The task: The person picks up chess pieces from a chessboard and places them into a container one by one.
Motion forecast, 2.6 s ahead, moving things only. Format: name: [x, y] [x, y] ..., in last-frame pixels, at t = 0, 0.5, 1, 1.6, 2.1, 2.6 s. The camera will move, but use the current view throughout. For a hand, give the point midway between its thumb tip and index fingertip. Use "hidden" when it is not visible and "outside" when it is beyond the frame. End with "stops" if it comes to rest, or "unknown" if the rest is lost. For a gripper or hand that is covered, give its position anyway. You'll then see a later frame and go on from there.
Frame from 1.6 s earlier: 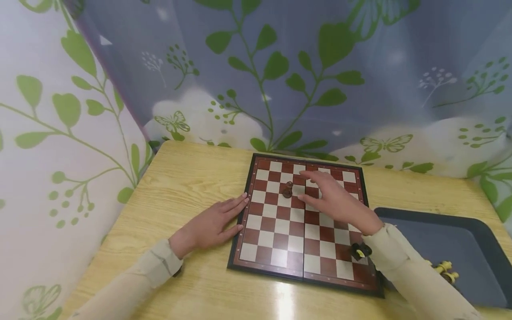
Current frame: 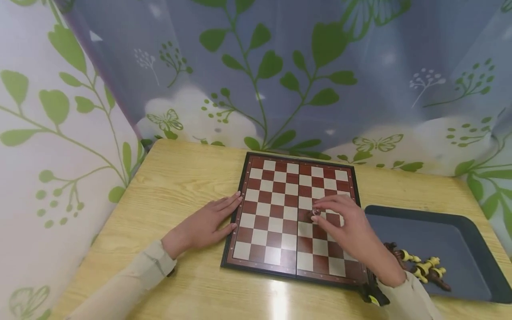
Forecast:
dark brown chess piece: [313, 214] [352, 244] [373, 252] [394, 251] [399, 251] hidden
right hand: [311, 211] [350, 237] [372, 242] [394, 240] [399, 236] unknown

